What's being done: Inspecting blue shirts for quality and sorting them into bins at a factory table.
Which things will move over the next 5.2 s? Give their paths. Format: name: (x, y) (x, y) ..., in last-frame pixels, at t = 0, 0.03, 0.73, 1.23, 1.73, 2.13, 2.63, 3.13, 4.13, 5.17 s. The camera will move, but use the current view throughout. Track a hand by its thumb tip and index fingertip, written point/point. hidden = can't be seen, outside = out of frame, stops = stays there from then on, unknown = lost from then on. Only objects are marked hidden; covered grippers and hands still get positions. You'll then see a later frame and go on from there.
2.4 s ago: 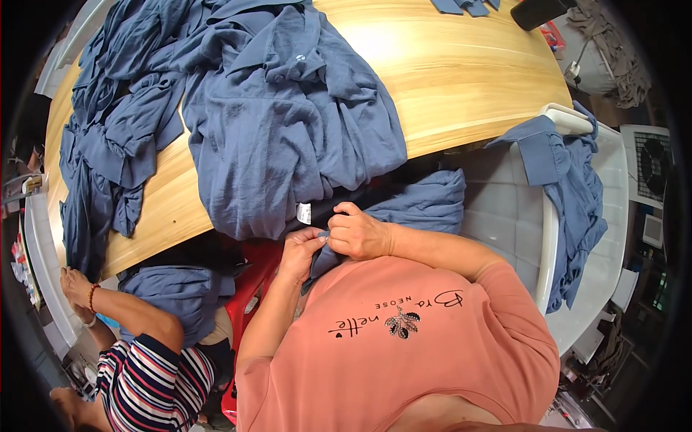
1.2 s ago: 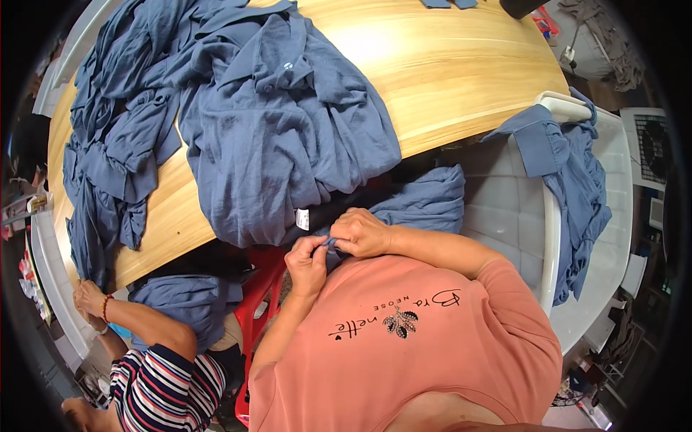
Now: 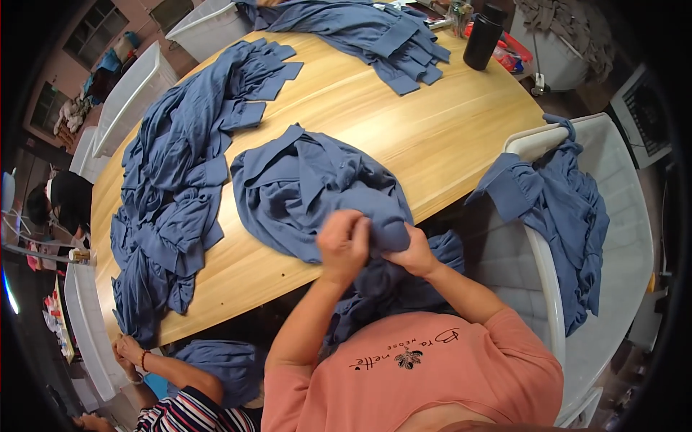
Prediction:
blue button-up shirt: (322, 194) (323, 196) (355, 274) (342, 272) (351, 262) (349, 267) (375, 269) (372, 283) (365, 283) (375, 281)
left hand: (362, 221)/(359, 215) (350, 215)/(346, 204) (288, 315)/(289, 304) (269, 301)/(257, 287) (377, 288)/(371, 277) (374, 301)/(371, 296) (380, 270)/(378, 266) (367, 279)/(367, 270) (369, 279)/(369, 275) (365, 272)/(364, 271)
right hand: (381, 257)/(378, 226) (386, 258)/(382, 228) (396, 283)/(383, 265) (382, 279)/(372, 270) (394, 280)/(390, 274) (391, 284)/(381, 276) (401, 288)/(391, 285) (403, 286)/(392, 284) (384, 285)/(378, 281) (382, 272)/(377, 268)

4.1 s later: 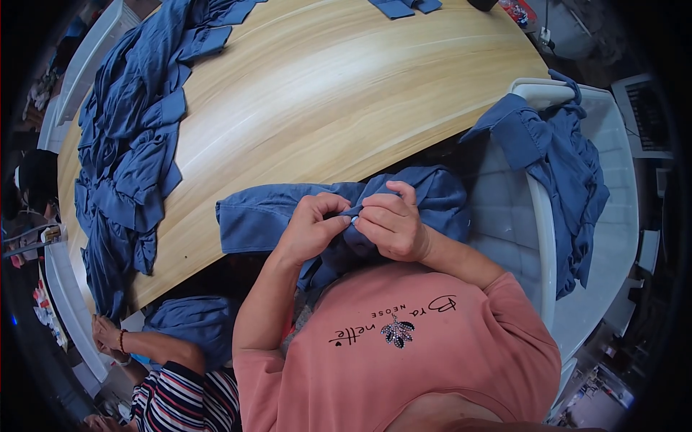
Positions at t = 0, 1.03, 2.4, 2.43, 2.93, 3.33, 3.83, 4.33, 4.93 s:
blue button-up shirt: (344, 225) (353, 221) (330, 227) (330, 227) (327, 229) (329, 232) (340, 219) (338, 217) (339, 236)
left hand: (349, 220)/(349, 215) (345, 212)/(343, 211) (300, 218)/(299, 209) (301, 217)/(300, 209) (312, 230)/(310, 226) (310, 237)/(310, 231) (323, 235)/(325, 235) (322, 231)/(323, 232) (323, 233)/(324, 227)
right hand: (368, 228)/(360, 224) (364, 213)/(359, 208) (355, 219)/(339, 214) (355, 219)/(339, 214) (349, 231)/(336, 230) (350, 231)/(337, 228) (342, 245)/(329, 240) (342, 245)/(333, 236) (336, 229)/(329, 223)

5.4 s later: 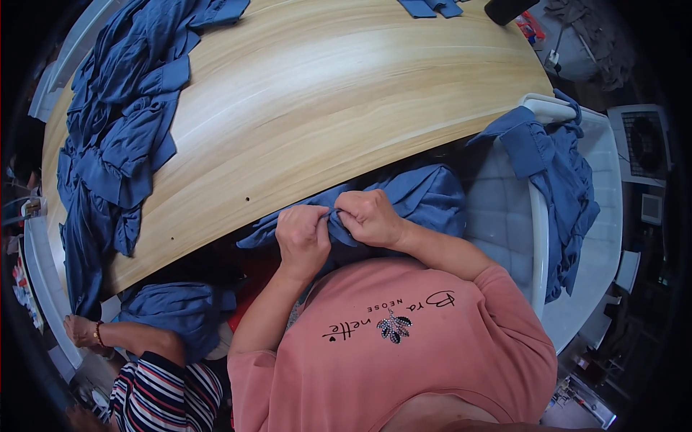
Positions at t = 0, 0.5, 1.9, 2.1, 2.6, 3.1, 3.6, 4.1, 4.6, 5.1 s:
blue button-up shirt: (338, 224) (346, 225) (338, 234) (343, 229) (337, 226) (338, 223) (341, 223) (348, 215) (353, 212) (360, 215)
left hand: (322, 215)/(324, 211) (309, 222)/(308, 215) (323, 243)/(316, 234) (307, 235)/(287, 221) (308, 260)/(304, 262) (312, 273)/(310, 271) (310, 238)/(310, 233) (325, 242)/(326, 239) (325, 247)/(325, 241) (322, 250)/(320, 243)
right hand: (339, 214)/(341, 210) (339, 195)/(350, 196) (332, 228)/(331, 225) (337, 216)/(337, 213) (341, 236)/(337, 222) (349, 246)/(346, 245) (354, 238)/(344, 238) (343, 257)/(333, 255) (338, 246)/(334, 242) (333, 247)/(329, 241)

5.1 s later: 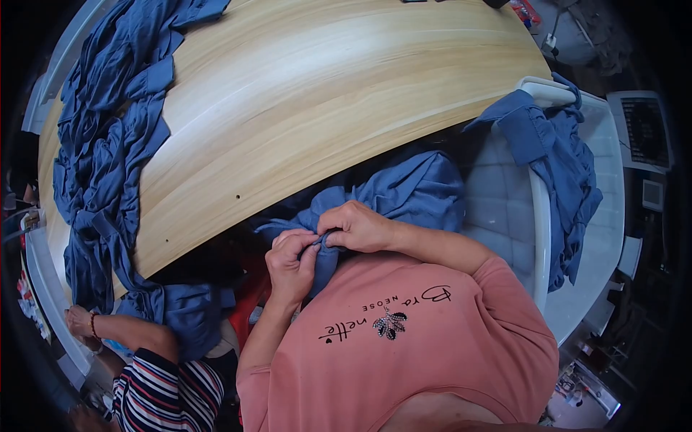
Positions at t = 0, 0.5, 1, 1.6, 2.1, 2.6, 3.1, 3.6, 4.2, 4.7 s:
blue button-up shirt: (357, 205) (356, 204) (354, 204) (348, 227) (345, 181) hidden (543, 200) stops
left hand: (316, 244)/(314, 238) (308, 243)/(308, 239) (307, 258)/(306, 253) (336, 264)/(342, 222) (414, 208)/(422, 138) unknown
right hand: (328, 241)/(324, 235) (321, 235)/(326, 233) (330, 243)/(324, 234) (375, 250)/(377, 224) (427, 174)/(428, 174) (414, 197)/(412, 197) (424, 218)/(429, 216) (457, 255)/(476, 246) (421, 267)/(421, 264) (416, 232)/(414, 235)

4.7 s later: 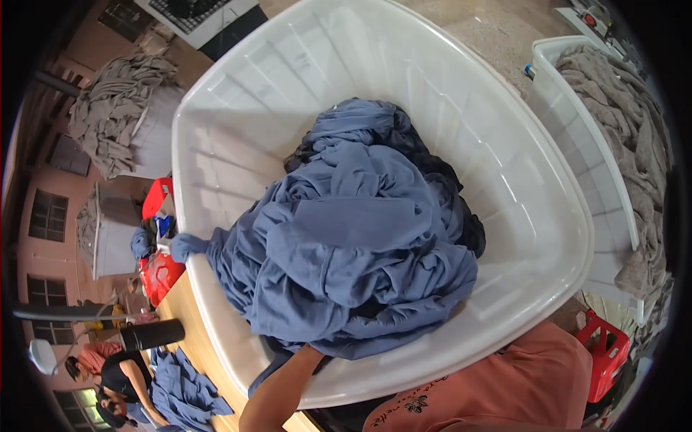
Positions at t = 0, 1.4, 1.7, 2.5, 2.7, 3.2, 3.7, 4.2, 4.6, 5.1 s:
left hand: (352, 322)/(345, 307) outside outside outside outside outside outside outside outside outside
right hand: (411, 351)/(415, 345) (429, 363)/(426, 355) (408, 384)/(402, 378) outside/(411, 431) (415, 425)/(406, 423) (403, 408)/(396, 405) outside outside (320, 409)/(305, 401) (347, 425)/outside

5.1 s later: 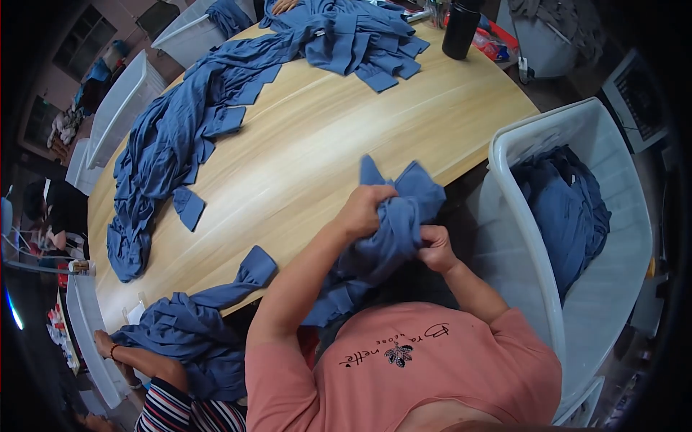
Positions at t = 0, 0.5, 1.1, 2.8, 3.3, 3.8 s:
blue button-up shirt: (389, 232) (297, 200) (365, 299) (347, 299) (353, 298) (355, 300)
left hand: (388, 210)/(398, 198) (256, 179)/(209, 154) (328, 332)/(328, 327) (341, 323)/(341, 323) (341, 299)/(342, 292) (342, 305)/(343, 300)
right hand: (417, 247)/(402, 234) (381, 267)/(371, 267) (373, 292)/(368, 277) (354, 317)/(347, 314) (352, 310)/(344, 310) (351, 307)/(346, 309)

